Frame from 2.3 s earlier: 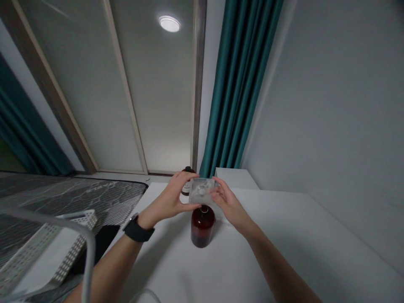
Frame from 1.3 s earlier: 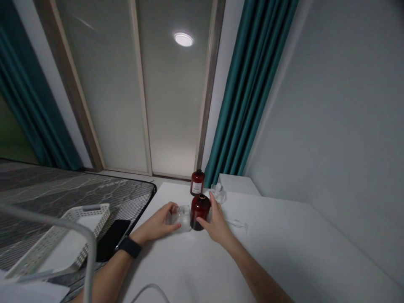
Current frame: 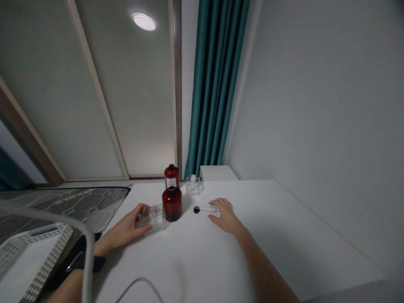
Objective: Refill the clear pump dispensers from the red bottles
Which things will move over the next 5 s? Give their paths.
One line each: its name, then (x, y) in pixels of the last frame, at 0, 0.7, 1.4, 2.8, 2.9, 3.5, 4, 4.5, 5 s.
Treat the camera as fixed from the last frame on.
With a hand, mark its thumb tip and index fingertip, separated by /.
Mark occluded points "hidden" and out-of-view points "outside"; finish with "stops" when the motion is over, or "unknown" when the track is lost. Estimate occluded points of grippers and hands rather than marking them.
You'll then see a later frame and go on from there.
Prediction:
clear square dispenser bottle: (153, 219) (151, 221) (163, 231) (180, 236) stops
white pump head with tube: (213, 210) (215, 208) (201, 220) (186, 228) stops
left hand: (152, 224)/(150, 214) (150, 226)/(148, 217) (164, 244)/(163, 220) (180, 248)/(183, 231) stops
right hand: (211, 215)/(209, 206) (214, 211)/(213, 207) (196, 222)/(195, 218) (189, 236)/(188, 210) (189, 236)/(188, 209) (190, 235)/(190, 207) (194, 231)/(191, 205) (194, 234)/(190, 207) (193, 234)/(188, 209)

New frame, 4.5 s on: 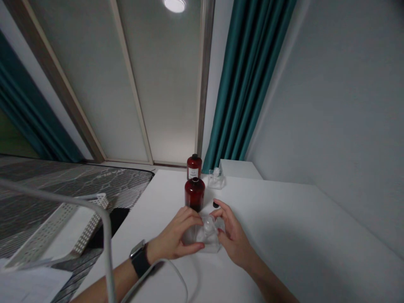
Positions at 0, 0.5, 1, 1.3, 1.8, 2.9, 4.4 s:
clear square dispenser bottle: (205, 233) (204, 234) (204, 234) (204, 233) (203, 234) (203, 232) (239, 201)
white pump head with tube: (210, 223) (209, 224) (209, 225) (208, 224) (209, 225) (208, 225) (242, 191)
left hand: (204, 245)/(206, 227) (204, 246)/(206, 228) (204, 247)/(205, 228) (204, 247)/(205, 229) (204, 249)/(205, 230) (204, 247)/(203, 221) (199, 233)/(204, 230)
right hand: (218, 232)/(215, 202) (216, 232)/(212, 203) (215, 232)/(212, 203) (215, 234)/(212, 204) (212, 233)/(210, 205) (209, 233)/(208, 204) (241, 193)/(250, 179)

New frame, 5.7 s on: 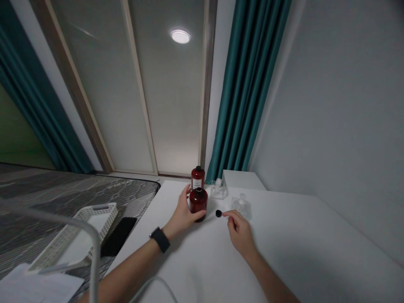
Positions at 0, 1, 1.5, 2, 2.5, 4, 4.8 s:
red bottle with white label: (198, 205) (200, 213) (208, 220) (211, 226) stops
small black bottle cap: (218, 213) (218, 213) (223, 209) (220, 217) (214, 214) (212, 208) (212, 208)
left hand: (203, 211)/(190, 185) (206, 219)/(199, 198) (213, 231)/(206, 204) (215, 238)/(211, 209) (215, 237)/(211, 208) (205, 224)/(209, 207) (201, 218)/(208, 207)
right hand: (230, 218)/(222, 216) (223, 218)/(216, 209) (223, 212)/(220, 206) (223, 221)/(222, 217) (217, 219)/(212, 214) (215, 220)/(215, 204) (215, 222)/(215, 204)

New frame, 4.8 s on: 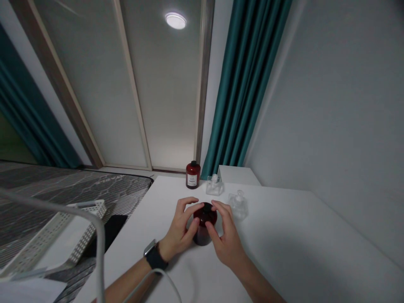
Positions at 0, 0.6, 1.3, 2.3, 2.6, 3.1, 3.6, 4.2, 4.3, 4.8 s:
red bottle with white label: (204, 224) (203, 224) (203, 223) (201, 223) (199, 222) (189, 214) (171, 192) (163, 177) (162, 175) (162, 173)
red bottle with white label: (193, 175) (193, 175) (193, 175) (193, 175) (193, 175) (193, 175) (193, 175) (189, 176) (186, 176) (175, 174)
small black bottle cap: (207, 207) (206, 208) (204, 207) (202, 204) (200, 205) (189, 195) (172, 177) (163, 164) stops
left hand: (196, 217)/(203, 205) (200, 207)/(203, 206) (211, 210)/(205, 207) (203, 205)/(209, 200) (204, 209)/(203, 204) (192, 197)/(196, 194) (172, 179)/(177, 177) (162, 166)/(167, 166) stops
right hand: (210, 221)/(211, 202) (204, 230)/(213, 196) (200, 228)/(212, 196) (208, 227)/(215, 195) (209, 222)/(212, 198) (209, 219)/(205, 207) (194, 183)/(192, 174) (189, 166)/(189, 161) (185, 166)/(185, 161) (176, 165)/(176, 160)

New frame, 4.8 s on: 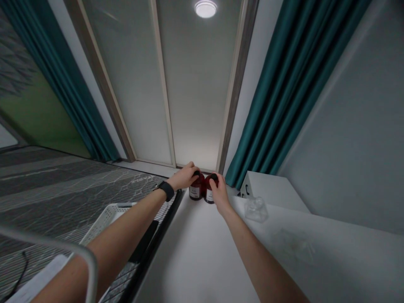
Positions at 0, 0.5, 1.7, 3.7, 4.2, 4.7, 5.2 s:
left hand: (198, 176)/(201, 175) (194, 194)/(185, 180) (193, 199)/(188, 191) (192, 198)/(187, 192) (223, 215)/(225, 215) (252, 213)/(252, 195) (252, 213)/(253, 195)
right hand: (213, 180)/(212, 173) (207, 193)/(225, 173) (208, 203)/(214, 183) (220, 220)/(225, 196) (245, 253)/(235, 230) (325, 271)/(311, 263) (307, 256)/(308, 239)

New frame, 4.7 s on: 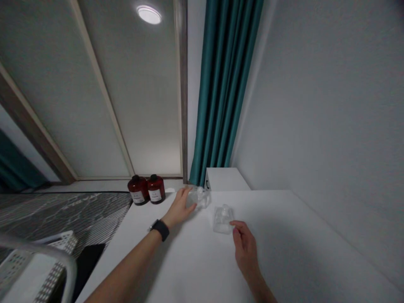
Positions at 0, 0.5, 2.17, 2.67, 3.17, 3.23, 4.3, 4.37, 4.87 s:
clear square dispenser bottle: (223, 221) (224, 220) (255, 208) (253, 201) (251, 195) stops
clear square dispenser bottle: (199, 199) (200, 197) (235, 196) stops
white pump head with tube: (225, 211) (226, 211) (261, 201) (257, 194) (254, 187) stops
left hand: (194, 203)/(194, 188) (195, 203)/(196, 188) (234, 202)/(231, 191) stops
right hand: (234, 229)/(229, 226) (230, 224)/(232, 211) (256, 213)/(263, 203) unknown

